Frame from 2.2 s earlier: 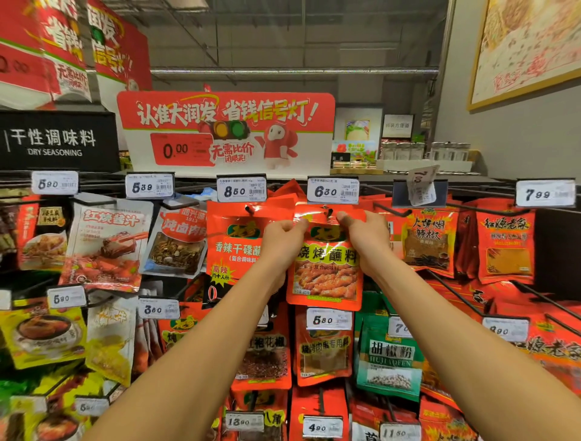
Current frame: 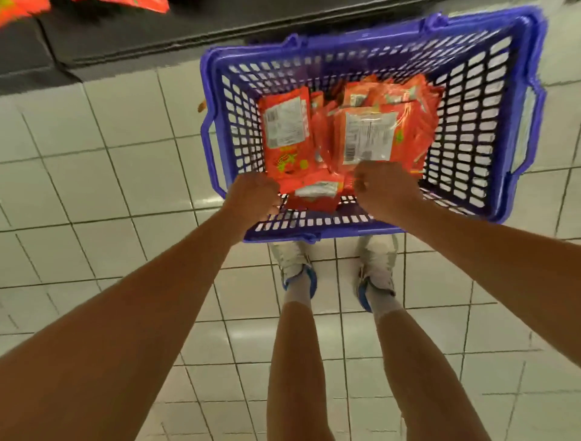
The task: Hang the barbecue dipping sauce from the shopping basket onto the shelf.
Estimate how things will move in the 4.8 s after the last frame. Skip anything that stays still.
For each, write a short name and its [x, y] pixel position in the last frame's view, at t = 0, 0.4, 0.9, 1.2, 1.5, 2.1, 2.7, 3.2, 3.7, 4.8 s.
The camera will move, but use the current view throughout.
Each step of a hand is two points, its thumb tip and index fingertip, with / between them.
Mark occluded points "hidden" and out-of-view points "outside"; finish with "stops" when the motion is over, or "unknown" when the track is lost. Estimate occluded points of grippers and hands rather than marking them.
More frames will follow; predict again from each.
orange barbecue dipping seasoning packet: [288, 135] [285, 140] [299, 178] [283, 174] [284, 175] [310, 157] hidden hidden hidden hidden
red Sichuan pepper powder packet: [374, 138] [374, 138] [374, 138] [374, 138] [367, 142] [380, 164] hidden hidden hidden hidden
right hand: [361, 183]/[358, 186] [309, 178]/[299, 165] [342, 162]/[334, 162] [351, 168]/[362, 112] [348, 166]/[364, 119] [387, 157]/[381, 141] unknown

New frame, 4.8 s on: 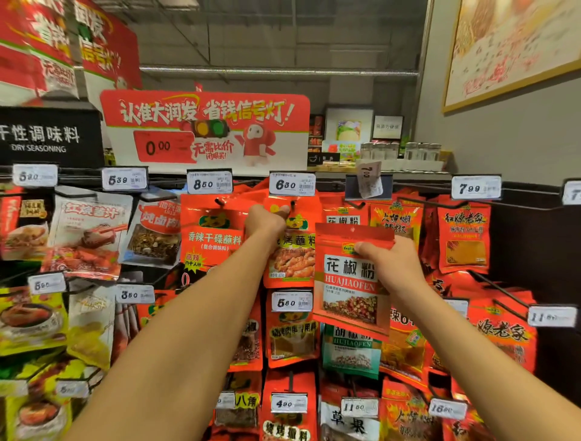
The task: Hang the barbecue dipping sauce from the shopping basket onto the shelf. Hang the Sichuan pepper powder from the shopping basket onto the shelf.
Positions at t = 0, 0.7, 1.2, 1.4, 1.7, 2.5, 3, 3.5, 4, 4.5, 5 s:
red Sichuan pepper powder packet: [353, 277] [390, 255] [397, 249] [397, 247] [399, 246] [366, 229] [376, 234] stops
left hand: [287, 204]/[274, 214] [332, 224]/[319, 208] [339, 197]/[343, 211] [340, 196]/[342, 209] [339, 199]/[339, 214] [321, 228]/[326, 230] [333, 244]/[340, 248] [333, 320]/[342, 325] outside outside outside
right hand: [355, 244]/[357, 244] [376, 209]/[377, 220] [368, 211]/[369, 218] [367, 207]/[369, 212] [366, 208]/[372, 220] [356, 203]/[358, 213] [384, 225]/[381, 231] [423, 342]/[421, 349] outside outside outside

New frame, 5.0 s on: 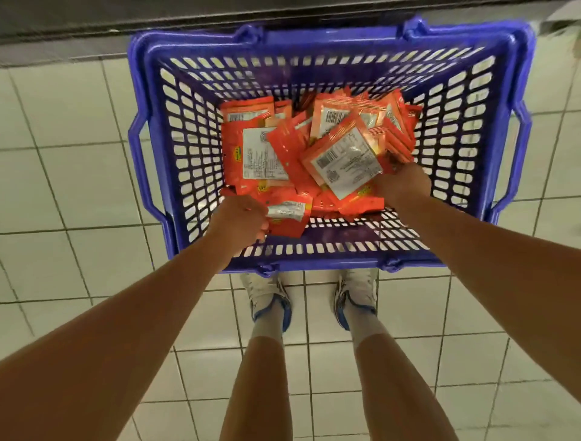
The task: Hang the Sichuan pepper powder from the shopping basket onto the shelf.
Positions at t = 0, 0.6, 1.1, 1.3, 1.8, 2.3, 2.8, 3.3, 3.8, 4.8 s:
red Sichuan pepper powder packet: [348, 165] [319, 191] [264, 177] [274, 175] [368, 170] hidden hidden hidden hidden hidden
red Sichuan pepper powder packet: hidden [354, 159] [347, 177] [358, 209] [449, 98] hidden hidden hidden hidden hidden
left hand: [261, 214]/[268, 216] [284, 205]/[297, 187] [261, 200]/[262, 179] [251, 201]/[255, 183] [375, 233]/[397, 197] unknown
right hand: [375, 171]/[387, 176] [350, 170]/[340, 186] [372, 185]/[384, 159] [379, 181]/[364, 166] [500, 103]/[538, 80] unknown

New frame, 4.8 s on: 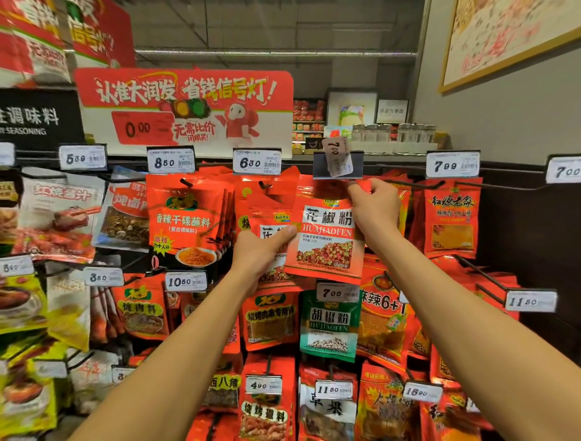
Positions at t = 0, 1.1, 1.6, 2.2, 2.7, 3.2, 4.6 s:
red Sichuan pepper powder packet: [275, 247] [274, 241] [327, 233] [333, 229] [324, 219] [322, 214] hidden
red Sichuan pepper powder packet: [327, 232] [327, 216] hidden hidden hidden hidden hidden
left hand: [295, 228]/[286, 237] [277, 233]/[275, 236] [324, 212]/[323, 220] [320, 184]/[321, 195] [314, 182]/[313, 191] [310, 187]/[307, 197] outside
right hand: [352, 185]/[356, 203] [329, 179]/[342, 192] [346, 190]/[341, 197] [351, 184]/[361, 179] [343, 183]/[352, 181] [345, 189]/[350, 186] outside

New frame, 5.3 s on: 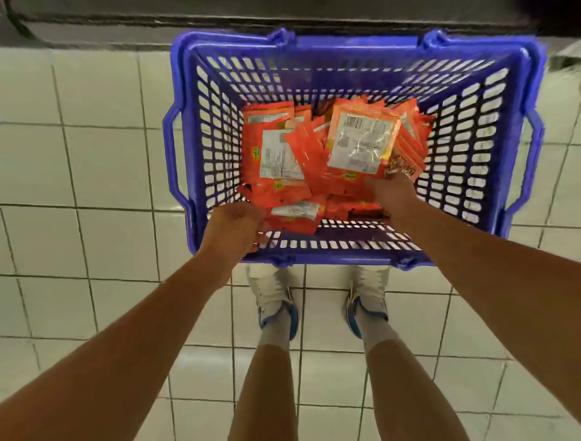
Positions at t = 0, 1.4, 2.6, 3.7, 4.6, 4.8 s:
red Sichuan pepper powder packet: [360, 148] [260, 187] hidden hidden hidden hidden
left hand: [254, 214]/[266, 218] [260, 185]/[265, 179] unknown
right hand: [360, 180]/[365, 179] [370, 191]/[360, 162] unknown

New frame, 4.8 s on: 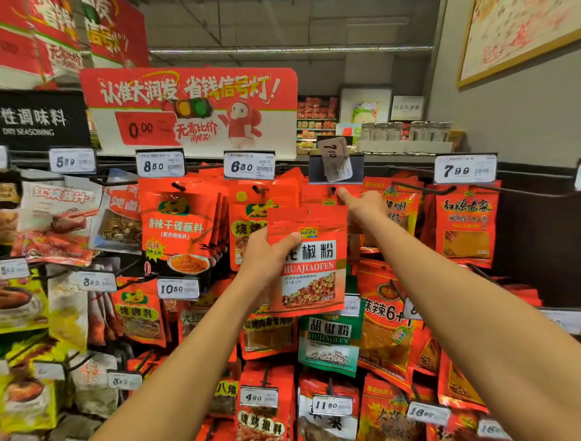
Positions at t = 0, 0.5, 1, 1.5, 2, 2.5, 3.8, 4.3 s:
red Sichuan pepper powder packet: [308, 260] [338, 238] [333, 241] [329, 230] [328, 220] [328, 220] hidden hidden
left hand: [296, 235]/[299, 234] [325, 196]/[325, 205] [322, 197]/[320, 204] [307, 198]/[304, 210] [290, 235]/[299, 238] [276, 340]/[287, 347] outside outside
right hand: [339, 186]/[351, 204] [356, 187]/[354, 204] [347, 192]/[346, 204] [340, 193]/[341, 200] [362, 204]/[358, 210] [396, 376]/[390, 382] outside outside

